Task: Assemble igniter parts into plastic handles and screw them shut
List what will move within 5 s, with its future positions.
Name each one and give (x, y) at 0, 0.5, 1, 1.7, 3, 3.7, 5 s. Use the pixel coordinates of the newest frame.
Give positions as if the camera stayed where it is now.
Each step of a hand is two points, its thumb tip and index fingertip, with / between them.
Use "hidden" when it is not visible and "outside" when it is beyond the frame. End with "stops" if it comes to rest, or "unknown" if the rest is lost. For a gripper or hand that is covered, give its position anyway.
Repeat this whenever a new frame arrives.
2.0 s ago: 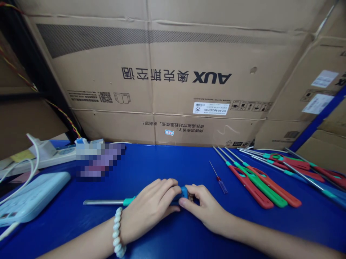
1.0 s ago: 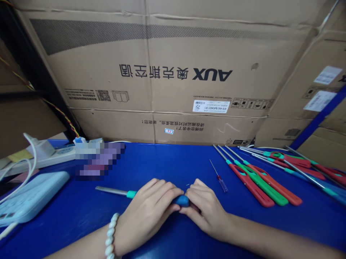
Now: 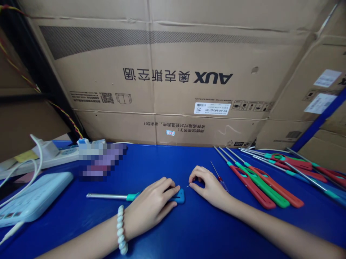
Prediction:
small screwdriver with red-purple handle: (220, 178) (220, 178) (220, 178) (220, 178) hidden (199, 166) (199, 190)
left hand: (175, 202)/(183, 192) (175, 201)/(182, 193) (178, 203)/(183, 195) (178, 205)/(179, 202) (175, 195)/(179, 185) (173, 196)/(181, 186) (182, 217)/(190, 203)
right hand: (193, 182)/(191, 185) (191, 184)/(189, 186) (188, 191)/(186, 194) (186, 204)/(181, 201) (201, 173)/(200, 166) (203, 166)/(199, 165) (203, 185)/(199, 187)

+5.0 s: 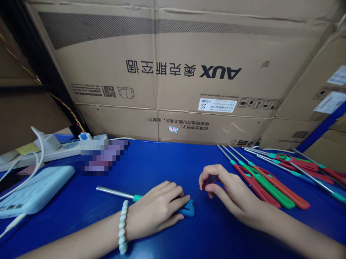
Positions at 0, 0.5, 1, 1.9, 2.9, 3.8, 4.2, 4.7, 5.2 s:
blue-handled igniter with metal tube: (139, 199) (140, 199) (150, 177) (153, 173) (151, 175) (149, 174) (148, 174) (146, 171) (142, 175)
small screwdriver with red-purple handle: (203, 189) (202, 188) (198, 171) (194, 153) (193, 151) (187, 147) (189, 151) (185, 144) (182, 141)
left hand: (185, 215)/(193, 201) (185, 214)/(192, 200) (185, 183)/(189, 175) (185, 174)/(188, 168) (184, 176)/(188, 169) (183, 173)/(185, 166) (183, 172)/(185, 166) (179, 167)/(179, 159) (176, 165)/(175, 156)
right hand: (208, 183)/(204, 185) (198, 190)/(196, 179) (189, 155)/(187, 152) (191, 145)/(191, 148) (188, 148)/(192, 146) (185, 147)/(176, 142) (181, 143)/(184, 147) (178, 137)/(179, 137) (179, 135)/(176, 131)

